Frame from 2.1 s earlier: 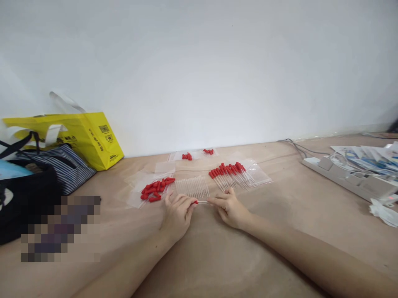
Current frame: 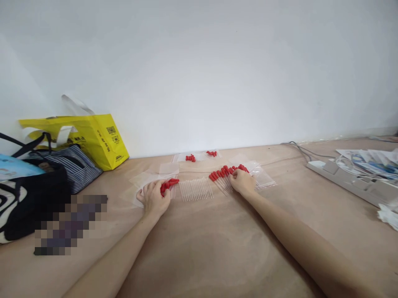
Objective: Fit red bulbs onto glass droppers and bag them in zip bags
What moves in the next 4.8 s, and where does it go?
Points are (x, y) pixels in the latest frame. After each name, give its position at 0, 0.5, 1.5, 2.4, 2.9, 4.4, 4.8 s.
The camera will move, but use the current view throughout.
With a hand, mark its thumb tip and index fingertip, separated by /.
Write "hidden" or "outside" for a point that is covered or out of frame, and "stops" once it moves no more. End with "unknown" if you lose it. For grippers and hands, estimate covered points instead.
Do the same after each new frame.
glass dropper tube: hidden hidden (215, 197) (209, 208) (209, 210) hidden hidden
left hand: (165, 189)/(167, 183) (169, 185)/(167, 184) (199, 214)/(204, 210) (201, 208)/(202, 211) (204, 210)/(204, 214) (174, 177)/(174, 180) (176, 177)/(176, 178)
right hand: (232, 175)/(233, 176) (209, 187)/(213, 189) (227, 202)/(217, 199) (217, 208)/(213, 212) (215, 209)/(211, 214) (213, 180)/(215, 183) (209, 185)/(209, 184)

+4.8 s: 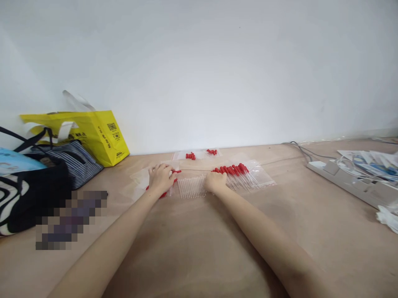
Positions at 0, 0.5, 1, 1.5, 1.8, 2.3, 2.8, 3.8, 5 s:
zip bag of red bulbs: (159, 190) (159, 190) (159, 190) (159, 190) (159, 190) (159, 190) (159, 190) (163, 186) (168, 188)
red rubber bulb: (178, 171) (194, 208) (194, 202) (198, 208) (200, 210) (198, 208) (198, 193) stops
glass dropper tube: hidden (213, 200) (205, 202) (207, 208) (207, 209) (206, 207) (212, 199) hidden (204, 207)
left hand: (176, 175)/(176, 176) (194, 209)/(198, 206) (195, 203)/(197, 203) (200, 208)/(202, 210) (201, 209)/(206, 209) (200, 208)/(202, 207) (191, 198)/(191, 187) (168, 187)/(170, 181) (200, 206)/(197, 209)
right hand: (209, 184)/(209, 183) (220, 201)/(217, 202) (212, 205)/(207, 206) (212, 208)/(206, 210) (209, 210)/(204, 213) (211, 207)/(207, 211) (212, 200)/(210, 203) (206, 184)/(209, 188) (207, 209)/(209, 207)

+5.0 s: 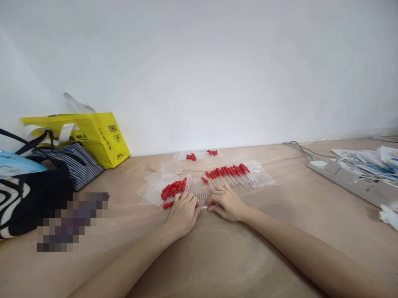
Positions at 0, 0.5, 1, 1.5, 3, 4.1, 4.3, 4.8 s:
red rubber bulb: (205, 180) (205, 179) (193, 194) (193, 204) (196, 207) (193, 207) (192, 208) (195, 205)
glass dropper tube: (206, 207) (231, 191) (223, 193) (206, 201) (205, 204) stops
left hand: (201, 207)/(198, 209) (205, 182)/(207, 180) (196, 197)/(199, 194) (196, 208)/(193, 203) (200, 208)/(201, 209) (200, 209)/(199, 208) (198, 209)/(198, 210) (199, 206)/(200, 205)
right hand: (209, 210)/(210, 208) (234, 195)/(227, 194) (224, 194)/(220, 192) (211, 202)/(206, 201) (214, 205)/(209, 207) (211, 206)/(210, 208) (212, 206)/(213, 209) (209, 203)/(211, 213)

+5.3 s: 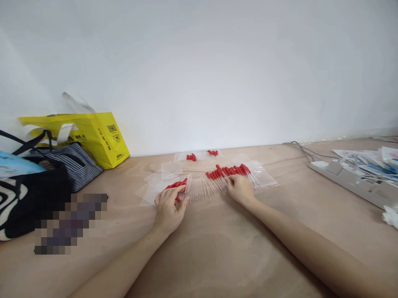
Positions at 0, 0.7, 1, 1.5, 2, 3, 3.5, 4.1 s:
red rubber bulb: hidden hidden (178, 199) (180, 197) (198, 206) stops
glass dropper tube: hidden hidden hidden (210, 178) (213, 201) (209, 208) (207, 210) (210, 208)
left hand: (186, 197)/(186, 187) (183, 200)/(184, 193) (175, 198)/(180, 198) (180, 196)/(183, 198) (200, 207)/(202, 206) (201, 209)/(202, 212) (203, 210)/(202, 215) (202, 209)/(203, 211)
right hand: (227, 180)/(226, 184) (214, 180)/(218, 183) (211, 182)/(214, 182) (212, 181)/(215, 186) (224, 205)/(215, 203) (218, 208)/(212, 212) (210, 209)/(209, 215) (214, 208)/(216, 216)

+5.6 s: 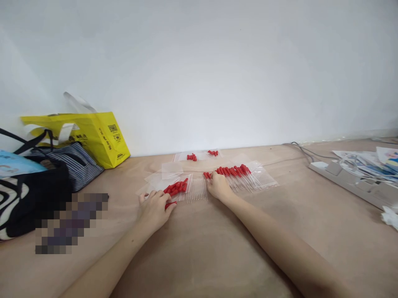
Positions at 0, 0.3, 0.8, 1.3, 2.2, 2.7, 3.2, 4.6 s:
red rubber bulb: (170, 204) (170, 203) (191, 205) (200, 204) (198, 209) (200, 215) (200, 212) hidden
glass dropper tube: hidden hidden (210, 179) (210, 204) (209, 209) (209, 214) (211, 211) hidden
left hand: (174, 202)/(170, 204) (173, 202)/(169, 205) (189, 205)/(192, 205) (199, 206)/(203, 205) (201, 209)/(202, 211) (205, 214)/(205, 218) (201, 212)/(203, 210) (182, 185)/(182, 183)
right hand: (210, 182)/(210, 180) (209, 182)/(212, 184) (212, 182)/(215, 185) (221, 209)/(215, 211) (223, 208)/(215, 211) (218, 212)/(213, 217) (217, 211)/(215, 213) (205, 185)/(208, 186)

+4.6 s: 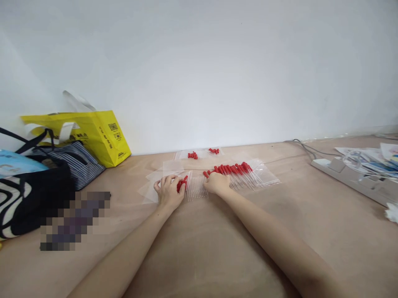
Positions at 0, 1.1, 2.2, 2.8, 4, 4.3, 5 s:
red rubber bulb: hidden hidden hidden hidden (181, 186) (190, 186) (198, 205)
glass dropper tube: hidden hidden hidden hidden hidden (204, 184) (209, 200)
left hand: (183, 183)/(183, 181) (198, 207)/(200, 207) (203, 208)/(204, 212) (201, 205)/(203, 206) (185, 185)/(183, 187) (187, 189)/(188, 189) (199, 204)/(201, 204)
right hand: (207, 183)/(209, 184) (219, 207)/(212, 206) (215, 207)/(210, 209) (212, 207)/(209, 207) (206, 183)/(209, 181) (206, 180)/(209, 180) (221, 202)/(211, 201)

